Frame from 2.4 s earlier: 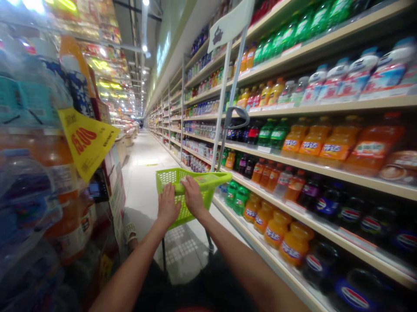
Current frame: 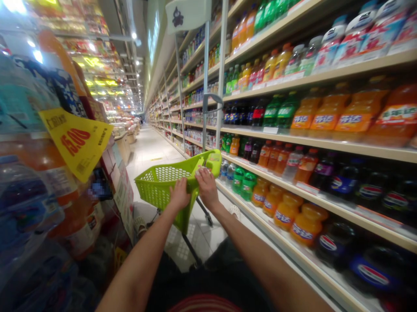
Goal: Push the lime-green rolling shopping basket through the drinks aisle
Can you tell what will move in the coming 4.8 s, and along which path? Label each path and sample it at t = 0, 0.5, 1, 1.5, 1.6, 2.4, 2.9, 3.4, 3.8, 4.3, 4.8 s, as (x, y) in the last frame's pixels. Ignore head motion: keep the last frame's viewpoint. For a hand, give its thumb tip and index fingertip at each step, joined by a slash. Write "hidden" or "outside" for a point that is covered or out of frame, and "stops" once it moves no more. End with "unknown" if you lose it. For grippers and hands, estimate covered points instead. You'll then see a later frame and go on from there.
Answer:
patterned cleaning cloth: (199, 172) (199, 171) (195, 174) (196, 174) (190, 177) (193, 185) (201, 179) (197, 193) (202, 180) (205, 175) (201, 183)
left hand: (187, 194)/(187, 178) (192, 194)/(193, 178) (187, 196)/(188, 181) (188, 198)/(187, 181) (188, 198)/(187, 181) (197, 188)/(201, 187) (196, 189)/(201, 190) (194, 212)/(193, 198) stops
right hand: (202, 182)/(194, 175) (199, 179)/(194, 174) (196, 182)/(190, 177) (198, 183)/(191, 177) (192, 185)/(186, 180) (197, 199)/(193, 187) (207, 190)/(199, 182) (202, 205)/(194, 200) (205, 195)/(198, 188) (207, 192)/(199, 184) (205, 198)/(197, 191)

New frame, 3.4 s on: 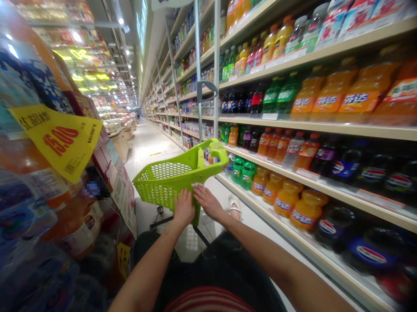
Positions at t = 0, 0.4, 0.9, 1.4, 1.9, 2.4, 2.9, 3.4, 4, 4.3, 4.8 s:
patterned cleaning cloth: (195, 186) (200, 174) (202, 168) (198, 176) (196, 188) (195, 186) (198, 176) (199, 168) (216, 161) (209, 165) (214, 160)
left hand: (192, 206)/(191, 192) (189, 207)/(189, 191) (191, 205)/(190, 189) (189, 205)/(189, 190) (188, 206)/(188, 190) (189, 206)/(188, 190) (189, 204)/(188, 189) (187, 202)/(185, 186) (187, 203)/(185, 186) (190, 201)/(190, 185) (189, 200)/(188, 183)
right hand: (200, 198)/(192, 194) (203, 188)/(195, 182) (204, 185)/(197, 178) (203, 192)/(195, 185) (202, 199)/(193, 194) (199, 198)/(192, 193) (200, 189)/(193, 182) (201, 183)/(194, 175) (215, 176)/(211, 164) (208, 182)/(201, 172) (213, 173)/(207, 163)

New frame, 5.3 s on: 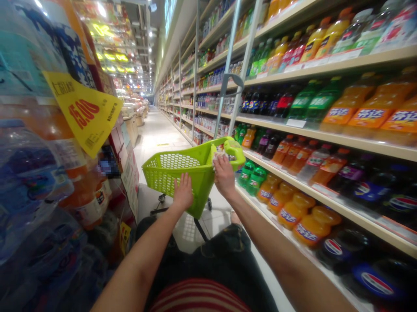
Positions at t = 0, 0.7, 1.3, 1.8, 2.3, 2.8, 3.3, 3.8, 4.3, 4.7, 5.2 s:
patterned cleaning cloth: (218, 157) (200, 165) (194, 171) (191, 170) (186, 169) (190, 182) (186, 169) (180, 163) (169, 164) (168, 173) (161, 174)
left hand: (190, 193)/(190, 177) (185, 197)/(185, 181) (182, 197)/(182, 181) (180, 197)/(179, 183) (179, 195)/(176, 182) (181, 194)/(179, 182) (177, 193)/(178, 182) (173, 188)/(174, 175) (165, 184)/(165, 172) (159, 187)/(159, 176) (152, 187)/(152, 176)
right hand: (215, 172)/(209, 161) (200, 179)/(192, 171) (195, 184)/(188, 179) (190, 184)/(184, 178) (186, 183)/(180, 177) (191, 192)/(186, 188) (186, 180)/(180, 175) (181, 174)/(174, 169) (171, 175)/(165, 171) (168, 183)/(163, 180) (160, 183)/(156, 180)

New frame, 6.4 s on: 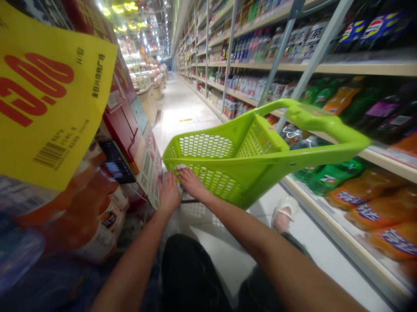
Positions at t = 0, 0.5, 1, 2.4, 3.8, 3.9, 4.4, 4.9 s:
lime-green shopping cart: (229, 162) (229, 162) (232, 160) (237, 158) (232, 161) (234, 160) (236, 160) (241, 160)
patterned cleaning cloth: (181, 168) (192, 164) (191, 179) (204, 174) (220, 177) (221, 169) (239, 167) (262, 165)
left hand: (175, 190)/(174, 174) (184, 188)/(183, 171) (192, 185)/(192, 171) (209, 182)/(206, 174) (213, 198)/(210, 184) (213, 197)/(210, 183) (222, 196)/(219, 179) (234, 196)/(235, 175)
right hand: (181, 181)/(176, 176) (193, 180)/(186, 174) (198, 192)/(190, 186) (210, 188)/(201, 181) (221, 186)/(214, 185) (225, 182)/(216, 179) (242, 185)/(231, 180) (266, 184)/(253, 175)

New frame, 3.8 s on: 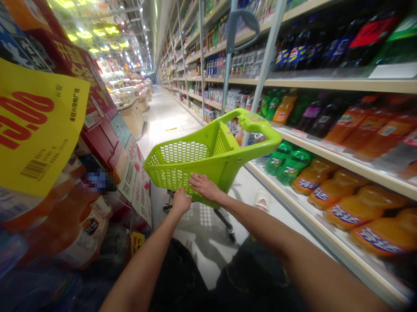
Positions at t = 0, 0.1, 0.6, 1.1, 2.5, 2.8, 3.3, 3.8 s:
lime-green shopping cart: (202, 163) (202, 162) (202, 162) (202, 162) (208, 175) (209, 186) stops
patterned cleaning cloth: (194, 178) (193, 171) (206, 167) (219, 164) (228, 162) (230, 179) (227, 213) (224, 223)
left hand: (189, 197)/(187, 186) (189, 196)/(187, 184) (195, 194)/(193, 179) (203, 193)/(204, 175) (217, 195)/(209, 172) (237, 177)/(241, 180) (233, 215)/(230, 207) (222, 215)/(217, 209)
right hand: (195, 186)/(190, 185) (197, 182)/(190, 180) (209, 182)/(200, 179) (224, 178)/(214, 173) (236, 172)/(224, 159) (234, 197)/(231, 168) (233, 206)/(228, 199) (223, 216)/(223, 203)

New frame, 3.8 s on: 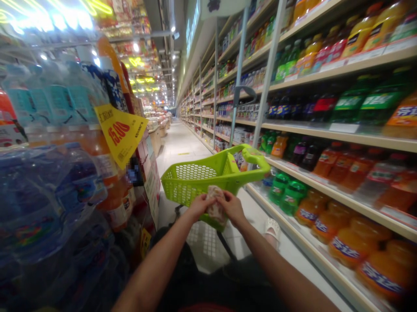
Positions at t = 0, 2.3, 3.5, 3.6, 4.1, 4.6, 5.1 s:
patterned cleaning cloth: (216, 204) (200, 227) (203, 224) (200, 220) (197, 204) (198, 218) (206, 210)
left hand: (215, 197)/(213, 197) (185, 212)/(183, 205) (176, 221)/(176, 219) (177, 217)/(176, 221) (201, 218)/(204, 214) (196, 217)/(195, 214) (197, 219)/(201, 208)

